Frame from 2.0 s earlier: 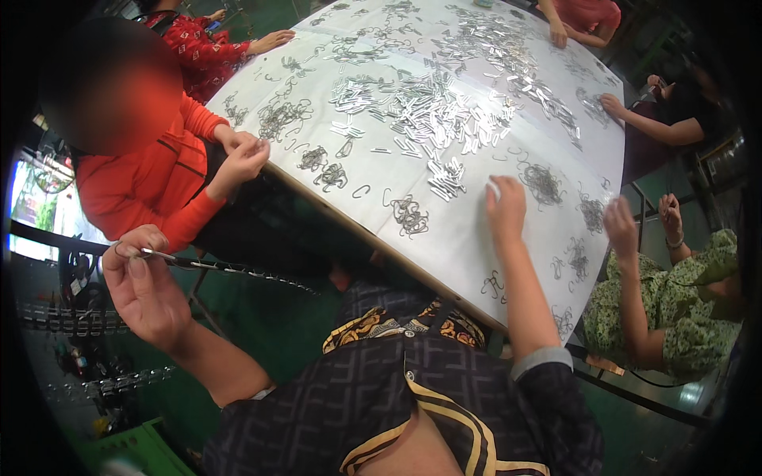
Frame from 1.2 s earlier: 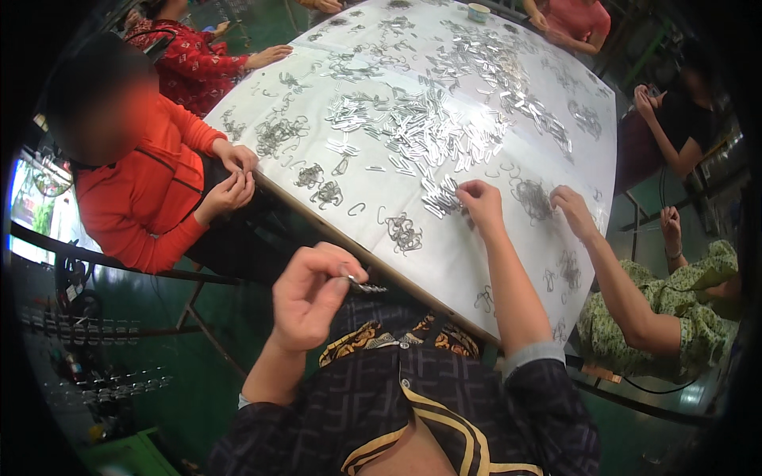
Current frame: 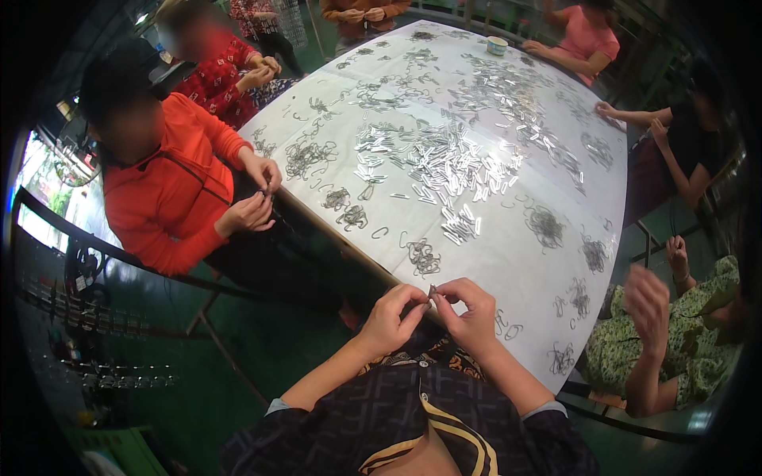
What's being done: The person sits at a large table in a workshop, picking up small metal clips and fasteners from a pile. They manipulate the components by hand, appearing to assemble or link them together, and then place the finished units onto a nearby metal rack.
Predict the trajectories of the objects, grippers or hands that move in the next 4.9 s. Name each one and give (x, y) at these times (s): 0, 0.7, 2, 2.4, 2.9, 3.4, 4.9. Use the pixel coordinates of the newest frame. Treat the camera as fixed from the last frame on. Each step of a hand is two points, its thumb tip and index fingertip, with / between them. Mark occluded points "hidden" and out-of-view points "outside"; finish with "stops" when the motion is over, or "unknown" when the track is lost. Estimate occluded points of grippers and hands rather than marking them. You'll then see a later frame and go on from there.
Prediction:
long chain of metal clips and hooks: (431, 300) (403, 319) (400, 321) (400, 319) (398, 317) (399, 314) (419, 303)
flat silver clip: (432, 292) (427, 314) (422, 319) (422, 320) (420, 321) (419, 319) (409, 301)
curved wire hook: hidden hidden hidden (505, 247) (482, 257) (472, 260) (410, 296)
left hand: (421, 306)/(422, 300) (457, 245)/(462, 237) (492, 247)/(493, 247) (491, 252)/(496, 250) (475, 259)/(483, 253) (472, 263)/(472, 257) (400, 297)/(403, 294)
right hand: (436, 297)/(437, 292) (432, 322)/(436, 317) (429, 327)/(432, 322) (429, 329)/(432, 323) (426, 329)/(429, 324) (426, 328)/(429, 323) (433, 297)/(436, 291)

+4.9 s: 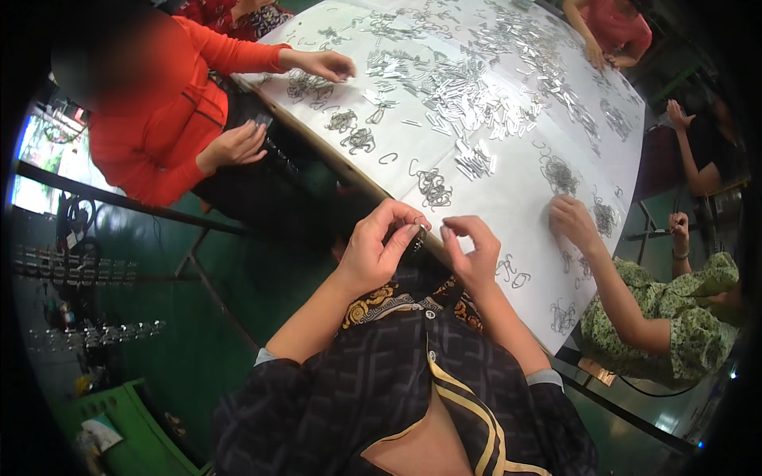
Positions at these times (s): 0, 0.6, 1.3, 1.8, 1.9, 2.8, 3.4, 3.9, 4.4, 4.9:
long chain of metal clips and hooks: (419, 242) (368, 206) (209, 204) (105, 323) (106, 333) (66, 355) (66, 343) (73, 349) hidden hidden
flat silver clip: (423, 231) (338, 188) (71, 221) hidden hidden hidden hidden hidden hidden hidden
curved wire hook: (424, 225) (327, 183) (56, 218) hidden hidden hidden hidden hidden hidden hidden
left hand: (413, 225)/(416, 222) (321, 187)/(319, 178) (50, 241)/(47, 226) unknown
right hand: (444, 231)/(448, 225) (433, 228)/(441, 210) (435, 241)/(441, 190) (448, 233)/(446, 185) (452, 232)/(448, 186) (460, 231)/(455, 185) (464, 232)/(456, 184) (462, 231)/(456, 185) (441, 241)/(436, 192) (430, 233)/(420, 194)

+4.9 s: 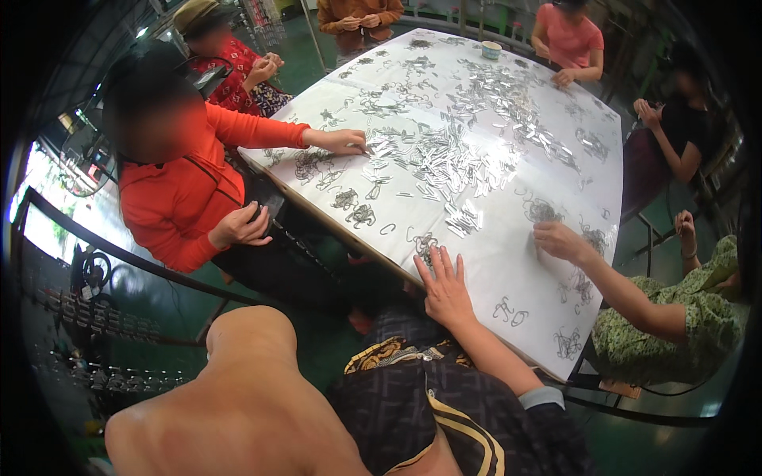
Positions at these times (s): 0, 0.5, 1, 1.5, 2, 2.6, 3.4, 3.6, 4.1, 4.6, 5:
right hand: (432, 290)/(418, 256) (430, 289)/(418, 256) (430, 290)/(417, 257) (420, 297)/(423, 258) (418, 299)/(426, 259) (468, 240)/(491, 217) (487, 238)/(508, 216) (481, 239)/(501, 216) (463, 252)/(493, 211) (453, 232)/(488, 200) (451, 237)/(489, 201)

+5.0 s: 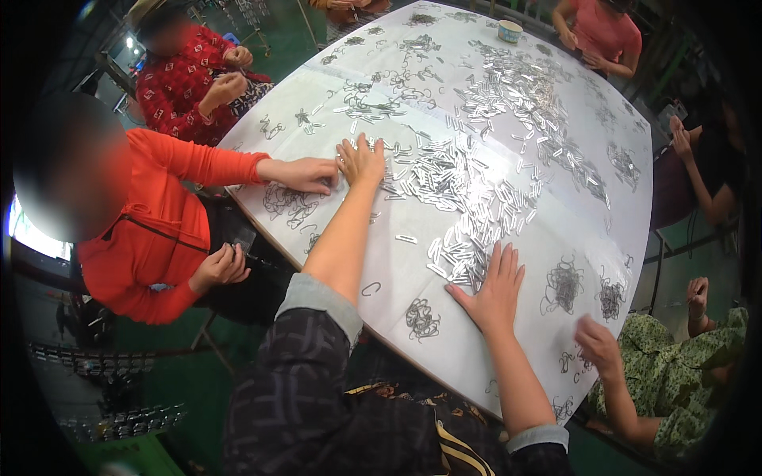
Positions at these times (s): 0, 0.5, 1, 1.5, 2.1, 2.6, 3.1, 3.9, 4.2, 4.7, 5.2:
pile of flat silver clips: (458, 190) (472, 200) (467, 205) (464, 204) (464, 208) (465, 212) (469, 210) (462, 212) stops
curved wire hook: hidden hidden hidden hidden hidden hidden hidden (287, 331) (338, 348) (444, 356) (414, 354)
left hand: (384, 143)/(365, 136) (452, 201)/(444, 191) (444, 150)/(443, 148) (430, 152)/(430, 149) (405, 177)/(403, 175) (396, 185)/(392, 181) (423, 210)/(420, 206) (289, 337)/(289, 337) (333, 356)/(333, 356) (434, 364)/(435, 360) (405, 365)/(407, 361)

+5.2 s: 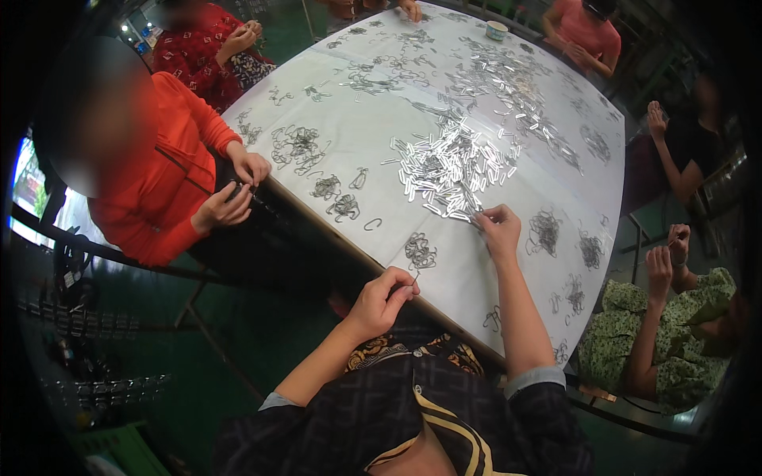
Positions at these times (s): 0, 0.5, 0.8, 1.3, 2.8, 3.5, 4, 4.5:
curved wire hook: (416, 277) (424, 255) (421, 261) (429, 275) (449, 258) (484, 253) hidden hidden
flat silver clip: (477, 214) (437, 252) (427, 265) (437, 277) (480, 227) (532, 281) (566, 294) (574, 296)
left hand: (408, 288)/(410, 285) (416, 263)/(417, 260) (419, 268)/(419, 267) (424, 273)/(425, 274) (444, 268)/(444, 265) (493, 262)/(499, 254) (503, 253)/(508, 251) (513, 230)/(525, 223)
right hand: (477, 216)/(483, 215) (441, 260)/(434, 253) (433, 276)/(424, 261) (439, 280)/(439, 276) (481, 230)/(478, 232) (532, 285)/(535, 280) (566, 301)/(569, 296) (572, 300)/(575, 297)

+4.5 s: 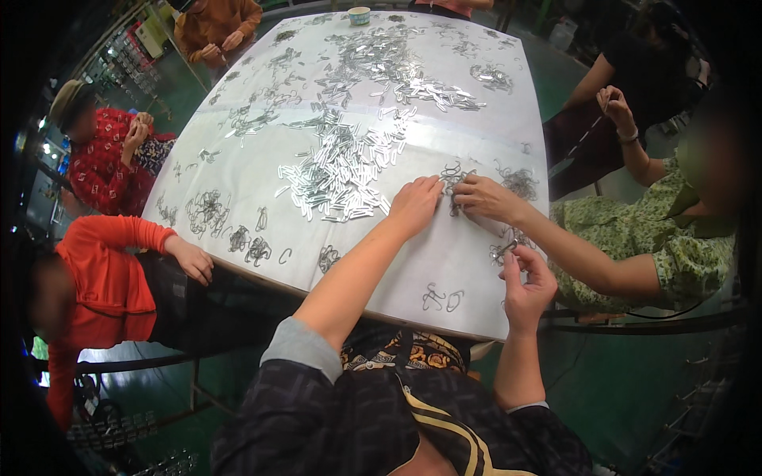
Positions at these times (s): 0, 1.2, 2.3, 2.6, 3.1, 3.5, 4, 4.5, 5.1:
flat silver clip: (506, 249) (475, 254) (360, 318) (343, 332) (340, 337) (347, 331) (352, 331) hidden hidden
curved wire hook: hidden (406, 252) (352, 304) (341, 320) (340, 329) (347, 325) (353, 324) (356, 327) (345, 328)
flat silver clip: hidden hidden hidden hidden (391, 210) (376, 241) (377, 263) (357, 307) (351, 330)
left hand: (429, 202)/(439, 189) (392, 269)/(389, 267) (348, 316)/(344, 311) (335, 328)/(331, 325) (334, 338)/(332, 337) (344, 338)/(340, 335) (348, 335)/(346, 332) (352, 334)/(349, 332) (339, 327)/(341, 320)
right hand: (506, 254)/(509, 249) (478, 260)/(479, 254) (369, 321)/(365, 313) (403, 221)/(405, 215) (394, 215)/(398, 216) (375, 242)/(380, 244) (375, 266)/(379, 265) (358, 314)/(357, 309) (356, 334)/(352, 328)

